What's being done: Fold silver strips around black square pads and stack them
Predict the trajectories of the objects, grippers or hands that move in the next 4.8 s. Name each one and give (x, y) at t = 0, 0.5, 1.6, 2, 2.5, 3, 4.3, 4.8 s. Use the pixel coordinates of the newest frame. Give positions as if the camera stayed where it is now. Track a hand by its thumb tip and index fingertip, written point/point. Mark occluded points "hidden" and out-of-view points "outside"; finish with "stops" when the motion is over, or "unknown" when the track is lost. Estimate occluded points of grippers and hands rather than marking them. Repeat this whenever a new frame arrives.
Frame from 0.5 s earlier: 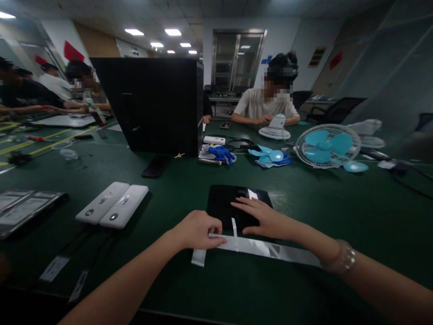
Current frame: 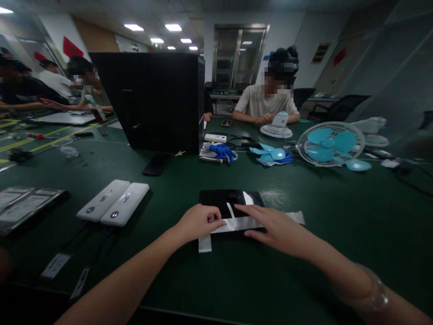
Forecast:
left hand: (226, 223)/(220, 224) (222, 216)/(216, 216) (221, 211)/(217, 212) (217, 209)/(215, 210) (215, 206)/(214, 207) (215, 204)/(214, 195) (216, 204)/(213, 192) (216, 204)/(213, 191)
right hand: (249, 230)/(237, 205) (251, 231)/(235, 223) (252, 237)/(232, 229) (247, 242)/(228, 229) (247, 238)/(233, 217) (245, 242)/(232, 210) unknown

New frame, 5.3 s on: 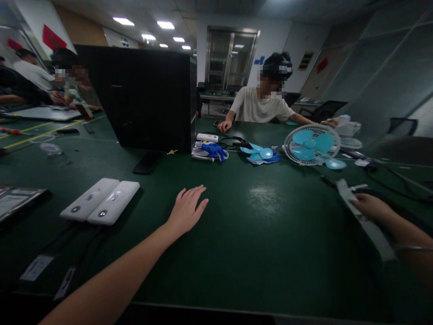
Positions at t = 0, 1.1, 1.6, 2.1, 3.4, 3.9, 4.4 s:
silver flat ribbon strip: (364, 219) (260, 239) (258, 238) (261, 241) (243, 215) stops
glossy black square pad: (386, 206) (373, 204) hidden hidden (227, 205) stops
left hand: (207, 199)/(207, 189) (219, 226)/(215, 232) (218, 227)/(218, 229) (219, 230)/(213, 235) (210, 203)/(210, 210) (213, 212)/(209, 211) (213, 214)/(210, 211)
right hand: (344, 188)/(343, 196) (347, 195)/(359, 200) unknown

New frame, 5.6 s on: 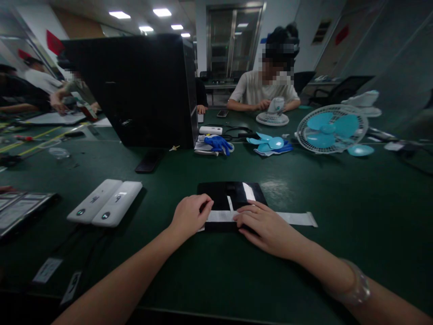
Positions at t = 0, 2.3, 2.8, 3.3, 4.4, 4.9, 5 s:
silver flat ribbon strip: (252, 218) hidden hidden (382, 192) (258, 214) (262, 217) (263, 219)
glossy black square pad: (231, 206) hidden hidden outside hidden hidden hidden
left hand: (212, 202)/(211, 206) (203, 194)/(205, 188) (204, 194)/(206, 188) (203, 193)/(206, 188) (218, 214)/(218, 215) stops

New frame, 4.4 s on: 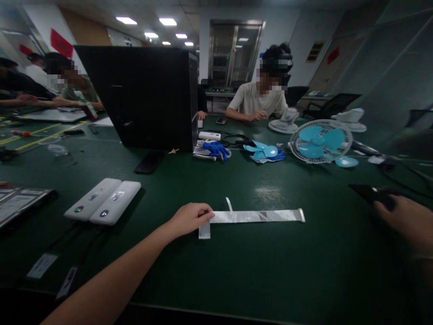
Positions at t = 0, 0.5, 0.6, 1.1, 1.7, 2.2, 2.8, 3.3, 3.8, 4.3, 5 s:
silver flat ribbon strip: (250, 217) (254, 219) (255, 221) (254, 226) (250, 238) (243, 224) (240, 220) stops
glossy black square pad: hidden hidden hidden (323, 186) (223, 206) stops
left hand: (213, 215)/(213, 217) (214, 216)/(214, 218) (213, 216)/(212, 219) (215, 224)/(208, 227) (216, 239)/(203, 240) (212, 221)/(202, 228) (207, 215)/(196, 221) (207, 215)/(193, 220) (207, 215)/(193, 220) (208, 213)/(193, 218) (201, 195)/(195, 207)

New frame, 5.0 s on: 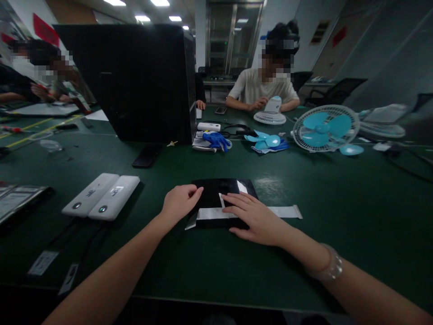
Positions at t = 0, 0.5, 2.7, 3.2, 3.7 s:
glossy black square pad: (225, 202) (225, 202) hidden (424, 200) (424, 200)
right hand: (233, 230)/(222, 212) (232, 228)/(222, 194) unknown

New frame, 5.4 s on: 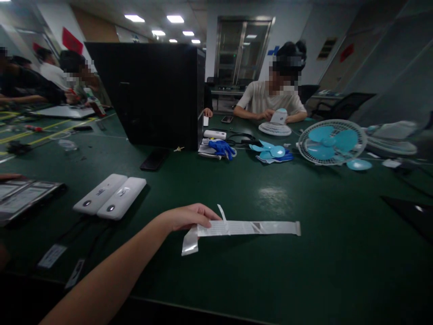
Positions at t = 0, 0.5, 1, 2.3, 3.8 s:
silver flat ribbon strip: (244, 227) (249, 236) (250, 241) (252, 246) (248, 219)
glossy black square pad: (413, 218) (320, 197) (294, 192) (228, 208) (230, 204)
left hand: (211, 229)/(223, 225) (212, 229)/(225, 226) (216, 238)/(226, 235) (213, 238)/(224, 234) (211, 209)/(210, 209)

